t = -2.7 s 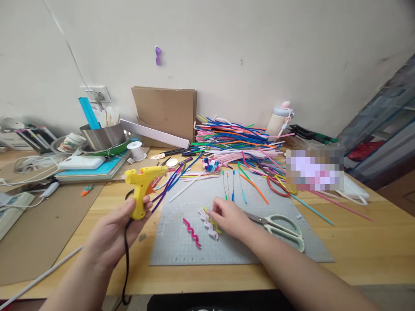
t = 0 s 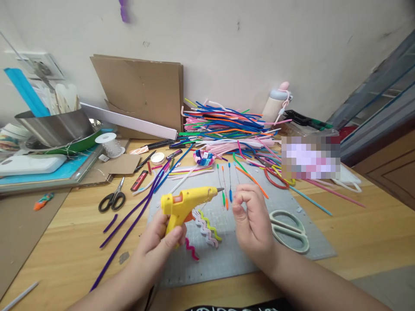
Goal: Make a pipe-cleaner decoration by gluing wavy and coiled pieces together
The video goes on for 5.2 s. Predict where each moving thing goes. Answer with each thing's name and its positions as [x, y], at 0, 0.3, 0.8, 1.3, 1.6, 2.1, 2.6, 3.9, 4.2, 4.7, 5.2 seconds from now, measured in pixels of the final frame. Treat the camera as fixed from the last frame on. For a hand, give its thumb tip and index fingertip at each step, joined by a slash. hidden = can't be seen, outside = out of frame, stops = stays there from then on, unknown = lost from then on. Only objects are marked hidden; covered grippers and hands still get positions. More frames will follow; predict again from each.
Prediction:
yellow hot glue gun: [182, 206] [178, 199] [183, 201] [185, 208] [189, 211] [235, 214] [240, 228] [245, 308] [238, 304] outside outside
small cardboard piece: [122, 164] [122, 164] [122, 164] [122, 164] [122, 164] [122, 164] [126, 164] [206, 287] [207, 284] outside outside
left hand: [180, 226]/[184, 221] [174, 215]/[184, 210] [178, 216]/[186, 226] [185, 231]/[191, 224] [187, 235]/[184, 223] [135, 225]/[132, 206] [120, 175]/[126, 173] outside/[224, 295] [200, 304]/[225, 288] outside outside
right hand: [237, 203]/[232, 208] [249, 201]/[242, 210] unknown

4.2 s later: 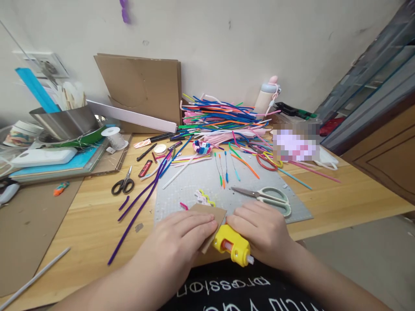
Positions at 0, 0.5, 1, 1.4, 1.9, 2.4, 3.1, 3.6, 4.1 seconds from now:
yellow hot glue gun: [231, 242] [233, 253] [250, 268] [241, 251] [241, 215] [243, 217] stops
small cardboard piece: [207, 223] [203, 239] [163, 236] [184, 227] [203, 219] [199, 217] [207, 219] stops
left hand: [204, 237]/[221, 226] [205, 251]/[213, 248] [161, 245]/[170, 238] [170, 220]/[177, 216] [198, 208]/[194, 200] [199, 206]/[194, 194] [213, 212]/[205, 205] stops
right hand: [226, 230]/[230, 228] [230, 239]/[232, 236] [242, 247]/[238, 246] [251, 277]/[241, 247] [241, 204]/[238, 242] unknown

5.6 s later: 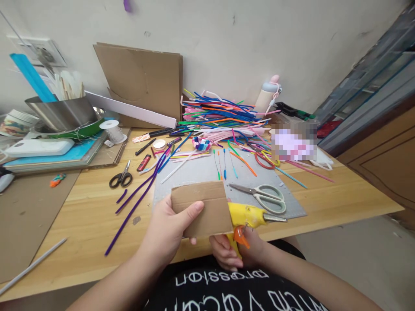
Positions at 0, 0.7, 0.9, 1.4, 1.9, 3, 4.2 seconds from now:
yellow hot glue gun: [239, 216] [235, 213] [237, 212] [237, 213] [239, 206] [235, 202] [241, 220]
small cardboard piece: [202, 209] [200, 207] [202, 211] [206, 216] [208, 215] [202, 210] [202, 209]
left hand: [206, 202]/[197, 195] [203, 202]/[196, 195] [206, 204]/[195, 199] [209, 208]/[201, 201] [214, 209]/[204, 206] [204, 203]/[195, 198] [207, 202]/[198, 193]
right hand: [228, 209]/[228, 246] [219, 212]/[220, 244] [221, 213]/[220, 242] [220, 212]/[214, 230] [219, 207]/[214, 229] [224, 203]/[225, 233] [228, 219]/[227, 251]

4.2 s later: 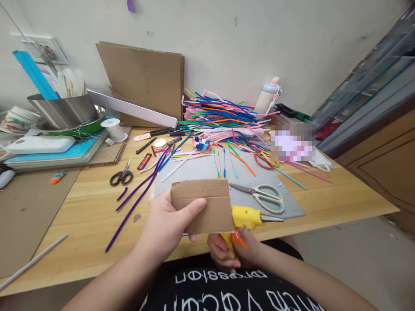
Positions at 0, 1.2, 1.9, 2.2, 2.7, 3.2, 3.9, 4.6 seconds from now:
yellow hot glue gun: [240, 219] [245, 201] [230, 200] [227, 201] [227, 202] [227, 204] [225, 200] [238, 189]
small cardboard piece: [202, 206] [210, 197] [203, 179] [198, 178] [199, 180] [200, 181] [184, 176] [196, 198]
left hand: [207, 199]/[198, 192] [209, 189]/[199, 181] [210, 189]/[202, 181] [207, 187]/[199, 179] [210, 188]/[204, 186] [210, 190]/[207, 190] [193, 182]/[184, 175] [187, 191]/[182, 196]
right hand: [227, 217]/[226, 248] [222, 206]/[221, 231] [227, 192]/[225, 228] [227, 191]/[223, 230] [224, 193]/[220, 227] [221, 197]/[219, 226] [220, 200]/[225, 229] [236, 192]/[238, 220]

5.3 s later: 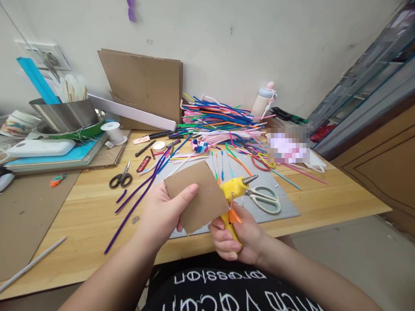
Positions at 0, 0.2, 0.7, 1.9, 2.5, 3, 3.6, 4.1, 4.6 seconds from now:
yellow hot glue gun: [230, 193] [230, 193] [231, 198] [229, 194] [230, 192] [233, 193] [227, 202] [232, 197] [234, 198]
small cardboard piece: [196, 197] [196, 198] [198, 196] [187, 195] [194, 197] [195, 197] [189, 190] [195, 195] [196, 196]
left hand: [199, 185]/[194, 186] [196, 184]/[196, 182] [202, 185]/[198, 180] [186, 183]/[182, 174] [195, 185]/[191, 184] [195, 187]/[193, 186] [186, 180]/[185, 176] [196, 185]/[192, 184] [193, 184]/[192, 183]
right hand: [222, 193]/[222, 227] [222, 194]/[223, 231] [224, 194]/[218, 233] [222, 194]/[223, 224] [232, 189]/[219, 217] [231, 191]/[219, 219] [223, 197]/[220, 229] [221, 198]/[222, 229] [227, 195]/[220, 231]

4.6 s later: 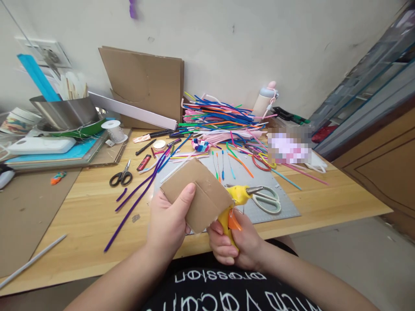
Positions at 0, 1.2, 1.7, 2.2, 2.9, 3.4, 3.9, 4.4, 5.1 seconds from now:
yellow hot glue gun: [235, 198] [225, 199] [239, 194] [237, 197] [238, 202] [228, 211] [227, 219] [230, 215] [238, 188]
small cardboard piece: [196, 195] [181, 179] [207, 183] [203, 190] [205, 191] [190, 181] [195, 195] [195, 194] [146, 179]
left hand: [194, 183]/[192, 181] [171, 174]/[175, 179] [204, 190]/[200, 185] [201, 192]/[200, 195] [202, 189]/[205, 199] [190, 182]/[192, 191] [193, 189]/[190, 198] [195, 193]/[193, 197] [148, 180]/[148, 183]
right hand: [227, 195]/[220, 231] [221, 197]/[224, 227] [223, 197]/[222, 223] [222, 201]/[220, 225] [223, 201]/[218, 225] [227, 208]/[221, 234] [216, 211]/[219, 244] [212, 217]/[217, 243] [241, 196]/[232, 202]

